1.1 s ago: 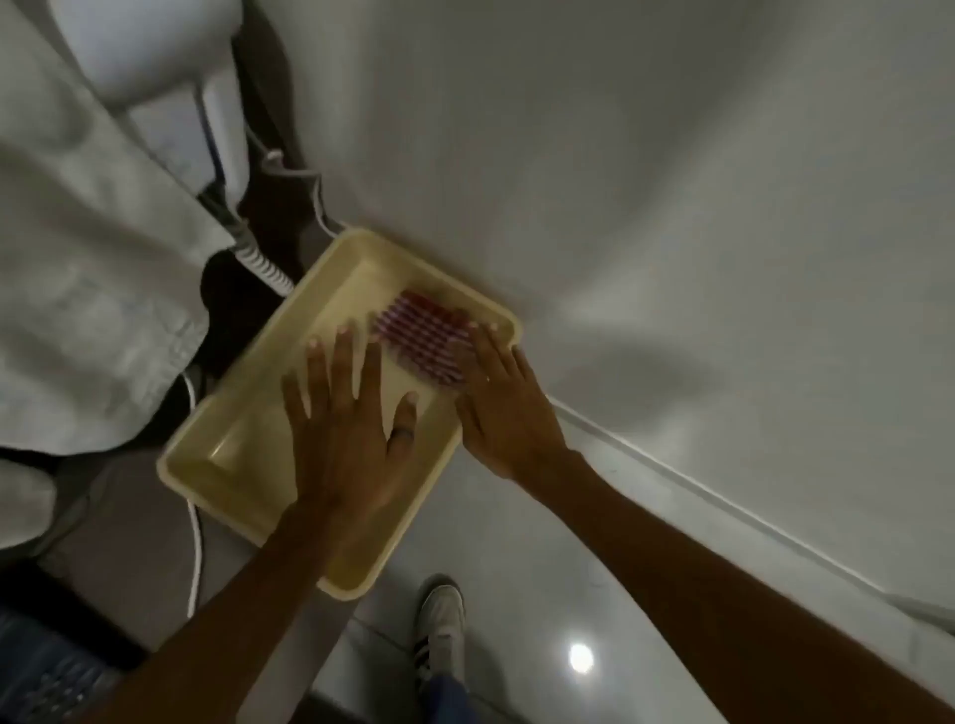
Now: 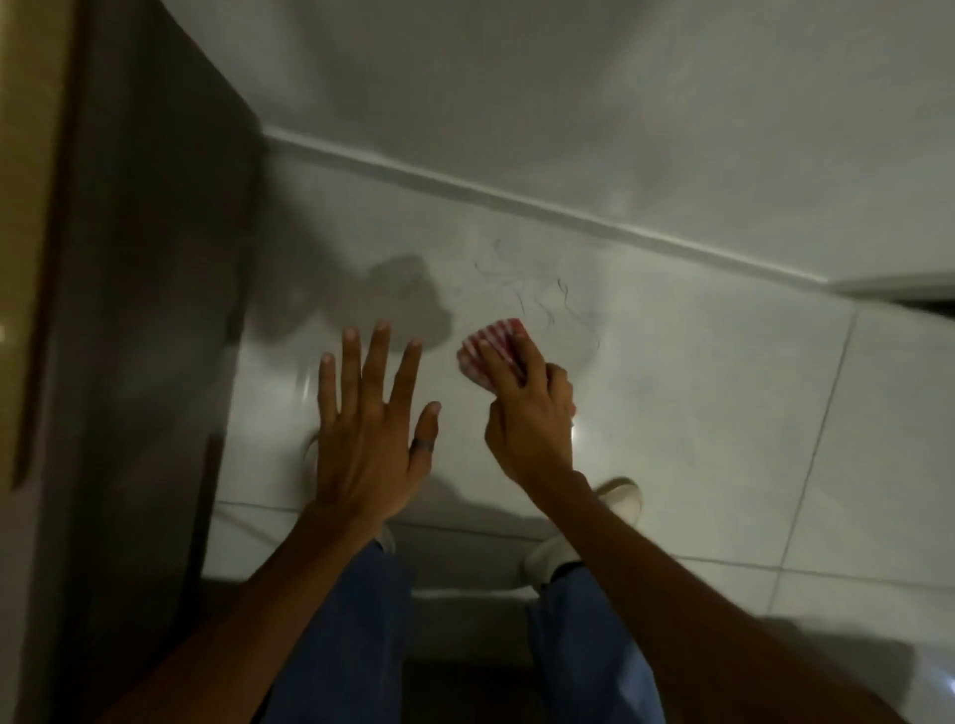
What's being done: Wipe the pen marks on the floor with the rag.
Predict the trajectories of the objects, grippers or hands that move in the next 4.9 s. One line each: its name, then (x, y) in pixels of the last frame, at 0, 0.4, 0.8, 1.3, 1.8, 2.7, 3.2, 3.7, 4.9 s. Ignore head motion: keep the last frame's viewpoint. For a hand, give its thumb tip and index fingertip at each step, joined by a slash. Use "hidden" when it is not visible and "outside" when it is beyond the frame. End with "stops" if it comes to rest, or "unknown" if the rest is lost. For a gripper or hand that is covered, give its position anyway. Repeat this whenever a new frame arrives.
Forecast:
red and white checked rag: (492, 352) (586, 357) (607, 322) (568, 295) (507, 264) (506, 371) (541, 359) (502, 351) (472, 262)
left hand: (436, 400)/(406, 330) (468, 391)/(453, 346) (460, 354)/(440, 319) stops
right hand: (501, 405)/(488, 343) (566, 380)/(584, 343) (593, 332)/(615, 306) (549, 301)/(567, 269) (484, 272)/(504, 237) (498, 389)/(491, 356) (525, 365)/(551, 340) (492, 370)/(494, 335) (459, 281)/(462, 242)

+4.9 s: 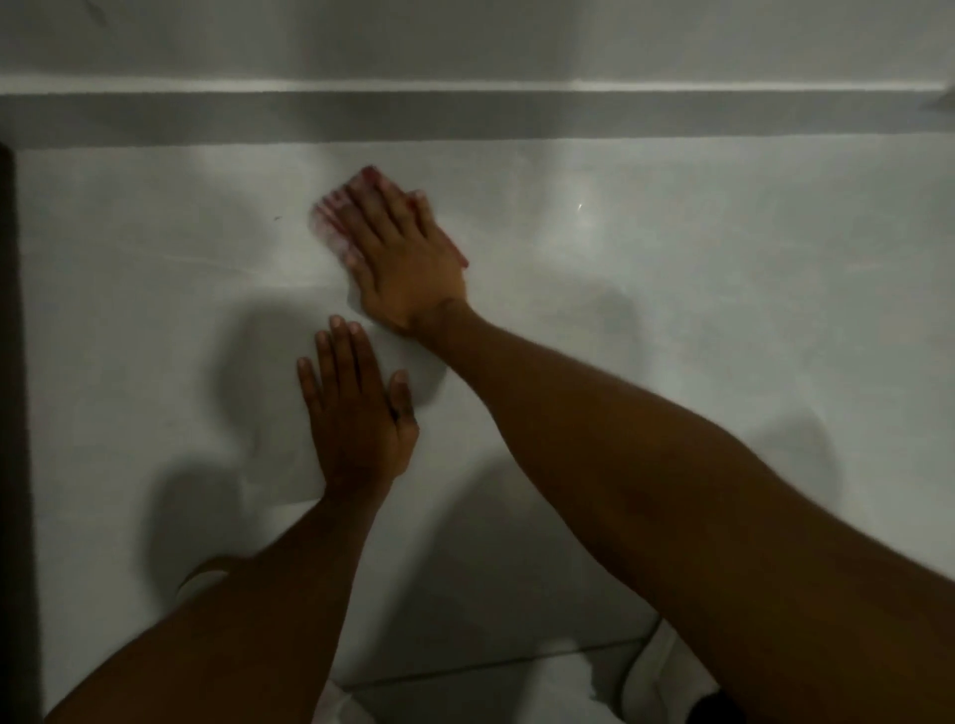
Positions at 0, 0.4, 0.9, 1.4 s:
red and white checked rag: (366, 218) (511, 362) (520, 209) hidden
right hand: (351, 252)/(339, 191) (509, 397)/(497, 341) (505, 258)/(506, 182) unknown

